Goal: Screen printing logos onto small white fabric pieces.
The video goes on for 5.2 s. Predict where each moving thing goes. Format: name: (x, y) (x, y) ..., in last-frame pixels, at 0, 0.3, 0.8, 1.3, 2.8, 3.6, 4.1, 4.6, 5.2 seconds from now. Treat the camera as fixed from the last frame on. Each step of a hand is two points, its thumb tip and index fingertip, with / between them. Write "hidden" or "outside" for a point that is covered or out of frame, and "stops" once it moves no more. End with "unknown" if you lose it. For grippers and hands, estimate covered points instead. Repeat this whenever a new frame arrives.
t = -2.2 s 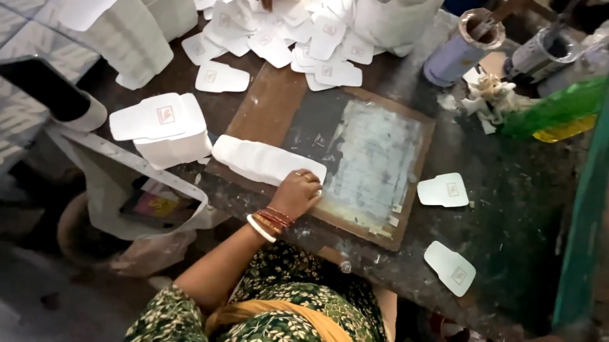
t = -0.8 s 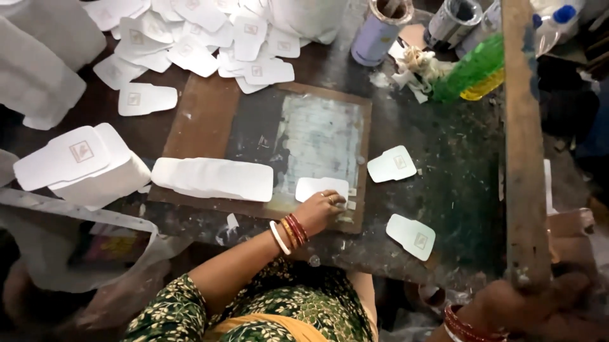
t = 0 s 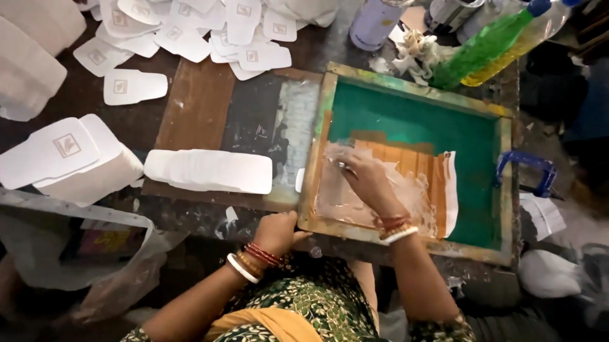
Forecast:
wooden screen printing frame with green mesh: (411, 163) (411, 162) (458, 130) (521, 146) (520, 161) (524, 151) (451, 139) (409, 164) (432, 140)
small flat squeegee: (341, 161) (334, 197) (449, 228) (602, 294) (599, 291) (604, 291) (424, 221) (334, 157) (410, 219)
small white fabric piece: (301, 181) (301, 181) (301, 181) (354, 164) (384, 133) stops
left hand: (309, 235)/(291, 227) (309, 233)/(292, 225) (337, 225)/(347, 203) (335, 165)/(332, 162) (327, 194)/(338, 186) (332, 203)/(340, 195) (334, 241)/(338, 237) (307, 234)/(287, 225) (331, 242)/(333, 221)
right hand: (344, 169)/(339, 158) (335, 216)/(329, 202) (449, 230)/(456, 231) (571, 280)/(590, 277) (574, 282)/(587, 277) (585, 277)/(597, 271) (413, 224)/(420, 217) (338, 171)/(331, 159) (409, 231)/(408, 217)

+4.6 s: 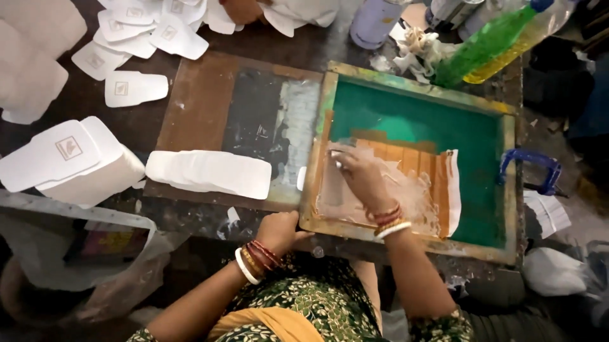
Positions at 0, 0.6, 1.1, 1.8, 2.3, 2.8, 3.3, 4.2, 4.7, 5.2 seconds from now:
wooden screen printing frame with green mesh: (413, 163) (436, 139) (520, 147) (524, 148) (510, 154) (515, 149) (416, 161) (445, 141) (521, 143) (525, 142)
small flat squeegee: (338, 157) (415, 218) outside (593, 283) (582, 278) (595, 276) (353, 193) (424, 214) hidden hidden
small white fabric piece: (302, 178) (302, 178) (350, 183) (405, 172) stops
small white fabric piece: hidden hidden hidden (236, 175) (311, 175) (327, 184) (321, 179) (321, 179) (352, 178) (434, 164)
left hand: (312, 234)/(291, 226) (337, 241)/(339, 221) (331, 176)/(329, 170) (262, 203)/(260, 188) (322, 197)/(331, 186) (334, 206)/(345, 199) (316, 236)/(297, 227) (335, 230)/(341, 212) (335, 176)/(332, 171) (348, 195)/(349, 182)
right hand: (342, 171)/(335, 159) (414, 230)/(413, 216) (580, 275)/(587, 270) (542, 273)/(558, 268) (565, 273)/(581, 273) (573, 268)/(582, 266) (355, 195)/(356, 189) (439, 232)/(445, 223) (583, 277)/(595, 278) (569, 281)/outside

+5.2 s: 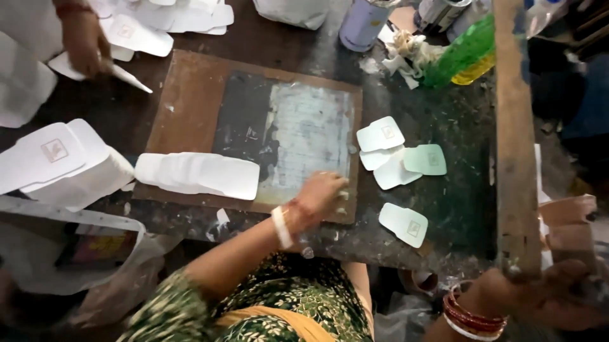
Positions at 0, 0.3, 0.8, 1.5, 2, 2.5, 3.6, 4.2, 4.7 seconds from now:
wooden screen printing frame with green mesh: (516, 143) (527, 150) (510, 157) (478, 147) (409, 163) (410, 158) (498, 143) (499, 152) (507, 153)
small flat squeegee: hidden hidden hidden hidden (338, 158) (338, 206) hidden hidden (587, 277)
small white fabric piece: hidden (240, 172) (303, 187) (200, 113) stops
small white fabric piece: hidden hidden hidden hidden hidden hidden hidden (310, 167) (320, 179)
left hand: (344, 196)/(345, 184) (258, 195)/(257, 181) (323, 208)/(327, 197) (333, 226)/(344, 220) (312, 237)/(292, 229) (316, 235)/(296, 226) (248, 171)/(240, 155) (324, 193)/(330, 185) (337, 206)/(343, 200)
right hand: (560, 277)/(599, 282) (543, 270)/(566, 269) (569, 269)/(573, 262) (516, 251)/(525, 250) (341, 164)/(339, 155) (345, 232)/(336, 217) (548, 270)/(569, 268) (549, 270)/(591, 278) (566, 264)/(579, 265)

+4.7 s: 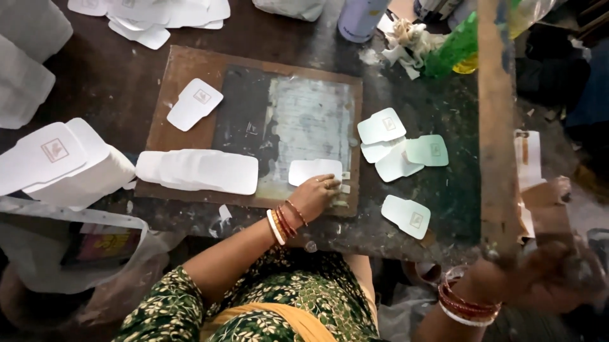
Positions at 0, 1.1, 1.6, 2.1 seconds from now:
wooden screen printing frame with green mesh: (499, 138) (397, 159) (456, 119) (522, 136)
small flat squeegee: (579, 258) (329, 208) hidden hidden
small white fabric piece: (315, 172) (297, 181) (324, 181) (179, 76)
left hand: (333, 198)/(339, 192) (307, 233)/(290, 224) (305, 174)/(298, 165) (241, 104)/(229, 97)
right hand: (558, 247)/(571, 247) (336, 228)/(326, 215) (492, 228)/(505, 231) (582, 261)/(568, 256)

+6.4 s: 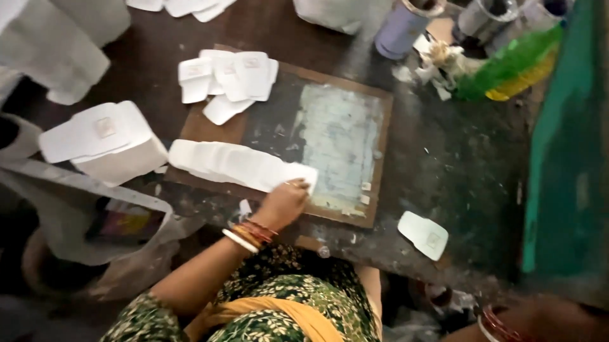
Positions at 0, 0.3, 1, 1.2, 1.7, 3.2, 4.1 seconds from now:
wooden screen printing frame with green mesh: hidden hidden (481, 140) (421, 159) (420, 161) hidden (464, 143)
small flat squeegee: hidden hidden hidden (362, 206) (345, 203) hidden (441, 224)
small white fabric piece: (292, 178) (330, 170) (315, 171) stops
small white fabric piece: hidden hidden hidden hidden hidden (293, 181) (320, 177)
left hand: (305, 194)/(305, 191) (340, 197)/(349, 188) (344, 238)/(351, 233) (329, 232)/(318, 226) (321, 232)/(303, 222) (310, 203)/(311, 198) (349, 228)/(354, 227)

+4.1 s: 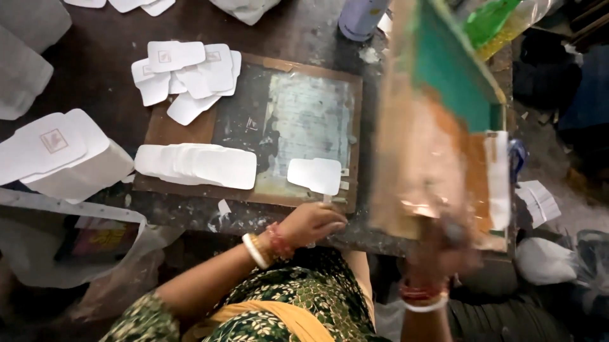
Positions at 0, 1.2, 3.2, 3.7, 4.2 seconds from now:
wooden screen printing frame with green mesh: (442, 128) (396, 148) hidden (461, 121) (462, 122)
small flat squeegee: (423, 211) (328, 196) hidden (514, 253) (514, 258)
small white fabric piece: (176, 55) (176, 55) (160, 59) (284, 172) (281, 172)
left hand: (333, 220)/(338, 219) (310, 226)/(285, 217) (189, 51)/(186, 54) (266, 184)/(271, 179) (313, 183)/(312, 177)
right hand: (436, 216)/(443, 212) (334, 212)/(325, 200) unknown

